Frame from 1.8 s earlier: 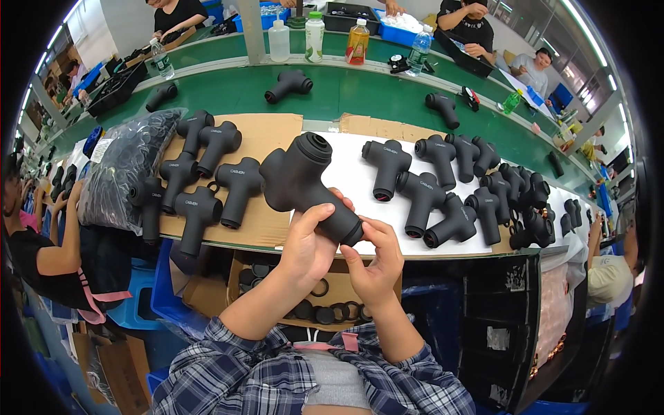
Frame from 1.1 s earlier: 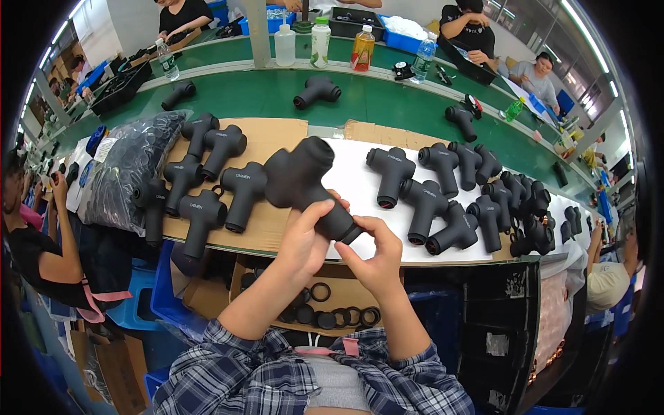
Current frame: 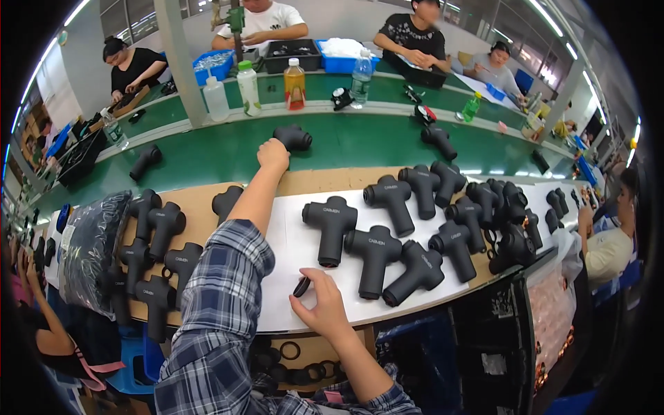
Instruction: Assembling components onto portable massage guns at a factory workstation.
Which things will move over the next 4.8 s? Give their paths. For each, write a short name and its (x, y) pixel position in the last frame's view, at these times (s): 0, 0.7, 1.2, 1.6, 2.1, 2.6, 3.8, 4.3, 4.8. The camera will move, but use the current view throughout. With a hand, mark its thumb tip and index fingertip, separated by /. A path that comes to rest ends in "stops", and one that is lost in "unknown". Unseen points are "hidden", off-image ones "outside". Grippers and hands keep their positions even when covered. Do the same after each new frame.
black massage gun: (290, 139) (256, 268) (215, 301) stops
black massage gun: (146, 161) (146, 161) (174, 151) (182, 153) (208, 170) (204, 198) (203, 204) stops
black massage gun: (331, 223) (331, 223) (331, 223) (331, 223) (331, 223) (331, 223) (296, 230) (273, 247) (271, 248)
black round end cap: (302, 286) (318, 283) (308, 289) (320, 300) (321, 294) (320, 279) (328, 283) (322, 286) (326, 282)
left hand: (293, 152)/(276, 147) (257, 279)/(239, 265) (188, 159)/(172, 157) (184, 166)/(171, 165) (206, 190)/(186, 199) (213, 218)/(194, 223) (295, 230)/(308, 233) (288, 250)/(300, 250) (288, 249)/(297, 247)
right hand: (295, 295)/(304, 275) (309, 289)/(320, 274) (302, 296)/(307, 281) (318, 303)/(317, 296) (319, 296)/(317, 291) (312, 281)/(316, 272) (310, 288)/(337, 268) (308, 293)/(332, 275) (311, 289)/(329, 271)

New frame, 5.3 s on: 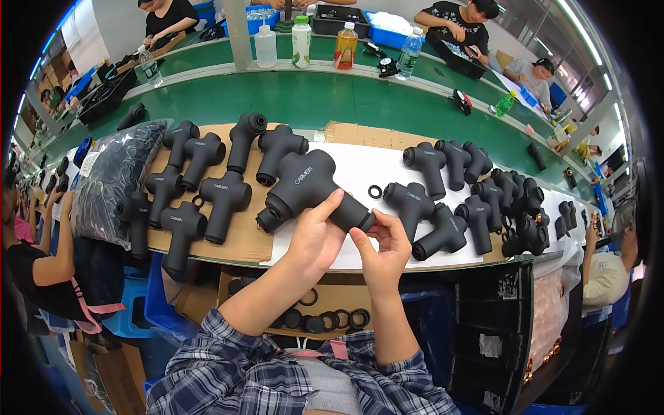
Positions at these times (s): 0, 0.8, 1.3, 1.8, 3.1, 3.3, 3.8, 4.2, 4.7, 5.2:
black massage gun: (312, 185) (313, 180) (308, 181) (316, 196) (331, 192) (349, 168) (373, 101) (384, 104) stops
black round end cap: (366, 223) (370, 224) (367, 227) (364, 246) hidden hidden hidden hidden hidden hidden
small black ring: (375, 192) (375, 192) (375, 192) (375, 192) (375, 192) (375, 192) (375, 192) (375, 192) (376, 195) (384, 177)
left hand: (338, 190)/(343, 189) (342, 195)/(349, 188) (337, 194)/(345, 185) (338, 205)/(344, 198) (360, 207)/(358, 203) (368, 189)/(363, 180) (379, 228)/(382, 211) (359, 210)/(361, 205) (369, 195)/(370, 188) (380, 183)/(379, 173)
right hand: (352, 229)/(370, 212) (364, 223)/(371, 212) (366, 223)/(363, 223) (381, 215)/(378, 205) (341, 252)/(357, 204) (353, 220)/(365, 180) (367, 118)/(380, 113) (377, 135)/(391, 124) (393, 231)/(415, 205) (392, 227)/(414, 201)

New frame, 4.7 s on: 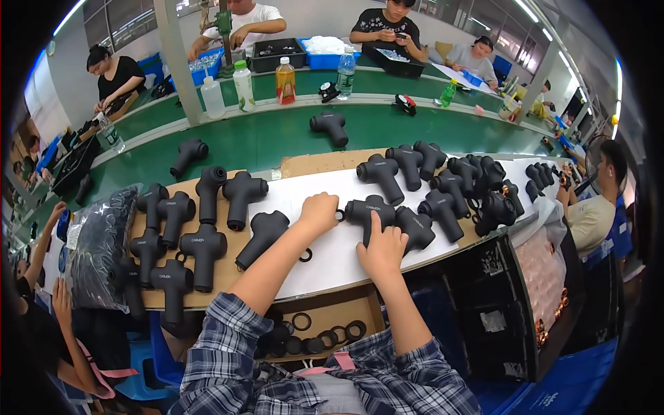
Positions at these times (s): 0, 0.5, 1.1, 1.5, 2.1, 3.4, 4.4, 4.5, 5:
black massage gun: (371, 215) (366, 210) (364, 211) (361, 205) (354, 195) (349, 205) stops
black massage gun: (190, 155) (190, 155) (190, 155) (190, 155) (190, 155) (295, 134) (300, 290) (303, 302) (311, 309)
small black ring: (339, 215) (340, 197) hidden hidden hidden hidden hidden hidden hidden
left hand: (333, 217)/(333, 209) (339, 203)/(336, 194) (363, 225)/(352, 190) (357, 226)/(343, 186) (355, 197)/(329, 187) (290, 148)/(274, 136) (294, 331)/(302, 300) (295, 338)/(305, 307) (321, 328)/(322, 325)
right hand: (364, 243)/(377, 214) (360, 240)/(375, 211) (358, 242)/(373, 214) (356, 238)/(372, 210) (351, 226)/(359, 199) (282, 340)/(279, 325) (305, 334)/(299, 317) (309, 335)/(302, 316) (339, 317)/(347, 286)

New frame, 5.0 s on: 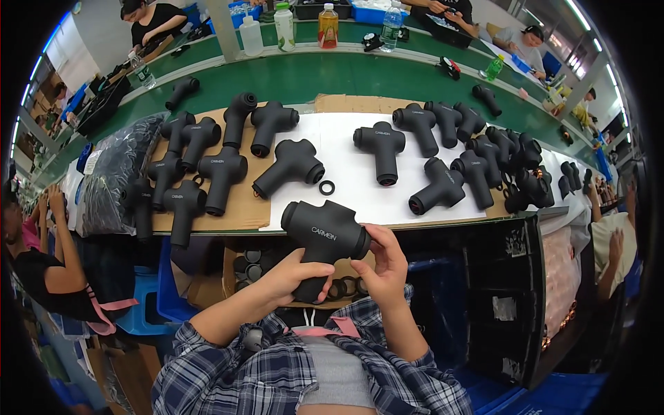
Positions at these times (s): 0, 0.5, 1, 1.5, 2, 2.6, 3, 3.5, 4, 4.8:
black massage gun: (323, 238) (322, 234) (319, 228) (318, 226) (324, 229) (330, 273) (314, 135) (330, 123) stops
black massage gun: (184, 91) (184, 91) (184, 91) (184, 91) (184, 91) (184, 91) (184, 91) (268, 58) (291, 67) (341, 91)
black collar ring: (362, 243) (363, 244) (359, 238) (357, 235) (361, 228) hidden hidden hidden hidden hidden
left hand: (330, 269)/(331, 267) (336, 270)/(334, 268) (332, 264)/(332, 262) (332, 262)/(332, 260) (343, 261)/(339, 246) (309, 268)/(323, 249) (337, 173)/(337, 175) (279, 77)/(269, 82) (289, 86)/(276, 75) (312, 136)/(335, 126)
right hand: (351, 261)/(366, 227) (356, 246)/(357, 235) (372, 234)/(360, 231) (354, 233)/(356, 215) (364, 214)/(355, 206) (349, 236)/(339, 253) (347, 128)/(340, 128) (338, 104)/(340, 117) (327, 211)/(329, 203) (358, 290)/(363, 279)

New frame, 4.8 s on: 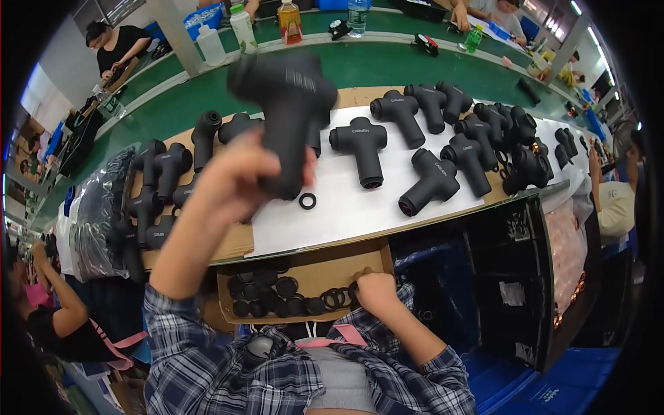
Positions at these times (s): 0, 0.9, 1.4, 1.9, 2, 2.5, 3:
black massage gun: (287, 104) (259, 270) (267, 277) (239, 270) (249, 272) (263, 280) (260, 278)
black collar ring: (355, 292) (342, 273) (336, 284) (345, 286) (351, 276) (326, 260) (322, 255)
black collar ring: hidden (339, 274) (327, 286) (305, 284) (311, 289) (320, 287) (319, 287)
left hand: (268, 160)/(297, 137) (290, 297)/(301, 272) (305, 296)/(309, 270) (284, 292)/(292, 267) (291, 298)/(299, 270) (307, 302)/(315, 275) (307, 299)/(315, 274)
right hand: (359, 292)/(362, 279) (352, 269)/(349, 261) (336, 275)/(334, 273) (343, 275)/(340, 269) (344, 267)/(339, 256) (331, 247)/(319, 230) (319, 273)/(318, 234)

